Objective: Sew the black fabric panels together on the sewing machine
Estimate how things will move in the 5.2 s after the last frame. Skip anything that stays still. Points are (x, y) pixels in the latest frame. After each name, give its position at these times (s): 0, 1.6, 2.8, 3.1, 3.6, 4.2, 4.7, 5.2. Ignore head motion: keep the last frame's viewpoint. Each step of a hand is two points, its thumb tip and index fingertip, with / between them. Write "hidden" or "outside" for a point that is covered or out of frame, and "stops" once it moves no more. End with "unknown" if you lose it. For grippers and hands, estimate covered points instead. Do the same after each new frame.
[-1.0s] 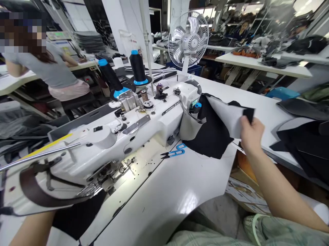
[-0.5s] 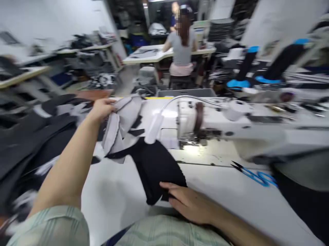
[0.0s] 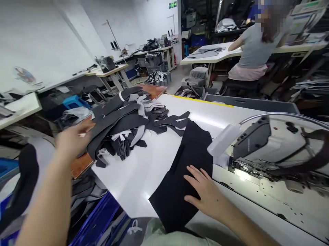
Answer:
black fabric panel with slit: (182, 174) (193, 195) (185, 192) (187, 192) (190, 192) stops
narrow curved dark fabric strip: hidden (195, 145) (191, 157) (192, 158) (196, 160) (199, 161) (197, 160) (197, 158)
left hand: (88, 132)/(89, 129) (202, 161)/(202, 161) (216, 182)/(219, 178) (220, 178)/(225, 175) (221, 184)/(228, 180) (228, 188)/(233, 186) (225, 186)/(232, 184) (225, 177)/(231, 178)
right hand: (184, 195)/(182, 178) (213, 202)/(198, 187) (203, 200)/(194, 186) (204, 201)/(200, 184) (202, 201)/(199, 183) (203, 205)/(200, 187) (202, 204)/(198, 187) (206, 203)/(204, 185)

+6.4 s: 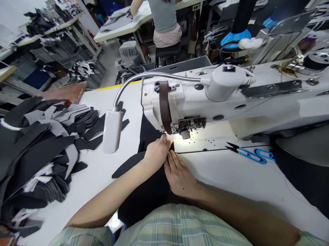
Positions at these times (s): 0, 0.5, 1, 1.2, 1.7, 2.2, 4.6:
black fabric panel with slit: (147, 176) (149, 165) (150, 150) (151, 145) (152, 139) (149, 131) (125, 123)
left hand: (163, 146)/(168, 144) (164, 147)/(167, 145) (166, 149)/(169, 146) (164, 150)/(168, 146) (162, 151)/(168, 145) (163, 148)/(168, 144) (18, 148)/(9, 147)
right hand: (169, 173)/(164, 157) (163, 175)/(159, 161) (163, 177)/(158, 165) (162, 174)/(157, 163) (163, 172)/(161, 162) (160, 174)/(159, 162) (131, 156)/(137, 160)

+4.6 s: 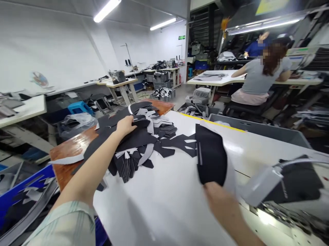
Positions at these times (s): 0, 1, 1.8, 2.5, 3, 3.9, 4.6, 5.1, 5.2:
black fabric panel with slit: (212, 156) outside outside outside outside outside (215, 245) (215, 239) (216, 234)
wide curved dark fabric strip: (129, 137) (181, 179) (200, 178) (207, 180) (211, 178) (214, 190) (217, 201) (220, 220) (220, 223)
left hand: (136, 126)/(133, 123) (220, 192)/(231, 190) (239, 206)/(247, 204) (245, 209)/(249, 210) (246, 210)/(246, 212) unknown
right hand: (204, 191)/(206, 200) (236, 240)/(226, 212) (248, 239)/(235, 216) (254, 244)/(241, 219) outside/(242, 221) outside outside/(251, 231) outside/(248, 233) outside/(248, 233)

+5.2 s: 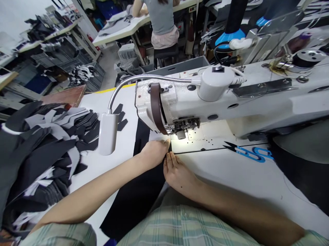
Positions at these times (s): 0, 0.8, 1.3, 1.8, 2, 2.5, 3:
black fabric panel with slit: (141, 179) (148, 153) (147, 141) (145, 138) (144, 136) (142, 133) (142, 126)
wide curved dark fabric strip: (144, 169) (147, 160) (150, 145) (149, 141) (148, 139) (147, 135) (146, 131)
left hand: (162, 149)/(165, 143) (164, 149)/(167, 145) (163, 144)/(165, 145) (158, 146)/(165, 147) (162, 143)/(165, 147) (162, 138)/(163, 141) (160, 134)/(163, 137)
right hand: (167, 167)/(165, 159) (169, 161)/(166, 158) (169, 160)/(166, 155) (169, 162)/(165, 155) (167, 160)/(163, 154) (160, 162)/(161, 151) (158, 163)/(158, 149)

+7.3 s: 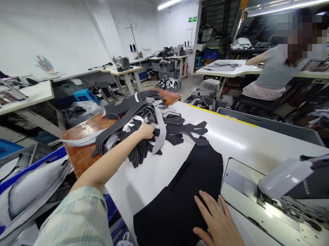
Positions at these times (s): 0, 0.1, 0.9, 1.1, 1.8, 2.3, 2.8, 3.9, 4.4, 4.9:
black fabric panel with slit: (182, 198) (182, 198) (191, 195) (191, 195) (188, 197) (187, 212) (208, 230) (212, 226) (216, 229) (219, 232)
bundle of dark fabric strips: (139, 147) (145, 146) (134, 148) (132, 156) (171, 149) stops
narrow curved dark fabric strip: hidden hidden hidden hidden (170, 142) (180, 162) (194, 176) (208, 175) (213, 173) (219, 178)
left hand: (153, 135)/(153, 133) (158, 139)/(157, 138) (164, 183)/(154, 159) (147, 137)/(142, 135) (165, 151)/(167, 144) (213, 162)/(212, 164) (239, 201)/(239, 197) (251, 204)/(257, 197) (257, 207)/(262, 201) (260, 208)/(258, 205)
right hand: (194, 224)/(193, 198) (196, 225)/(194, 200) (167, 143)/(165, 137) (161, 143)/(160, 136) (215, 230)/(202, 208) (221, 226)/(208, 215) (237, 245)/(222, 221) (235, 241)/(225, 222) (242, 240)/(229, 222) (234, 244)/(222, 225)

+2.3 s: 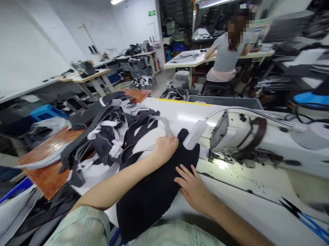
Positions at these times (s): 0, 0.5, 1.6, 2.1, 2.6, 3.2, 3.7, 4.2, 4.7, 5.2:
black fabric panel with slit: (157, 188) (171, 194) (175, 190) (177, 191) (179, 192) (177, 193) (176, 194) (178, 194) (180, 195) (177, 192)
narrow curved dark fabric strip: (144, 150) (157, 158) (169, 154) (173, 151) (175, 153) (178, 152) (178, 153) (178, 154) (180, 151) (176, 170)
left hand: (170, 142)/(172, 144) (194, 165)/(196, 163) (203, 165)/(208, 159) (207, 165)/(211, 160) (206, 165)/(206, 164) (207, 172)/(211, 172) (207, 172)/(212, 172) (208, 171)/(214, 172) (207, 158)/(205, 160) (207, 172)/(211, 171)
right hand: (183, 188)/(174, 184) (192, 196)/(183, 184) (193, 194)/(186, 184) (197, 192)/(189, 183) (192, 196)/(184, 187) (191, 197)/(184, 191) (191, 198)/(184, 190) (192, 195)/(187, 189) (194, 196)/(188, 184) (193, 197)/(187, 184)

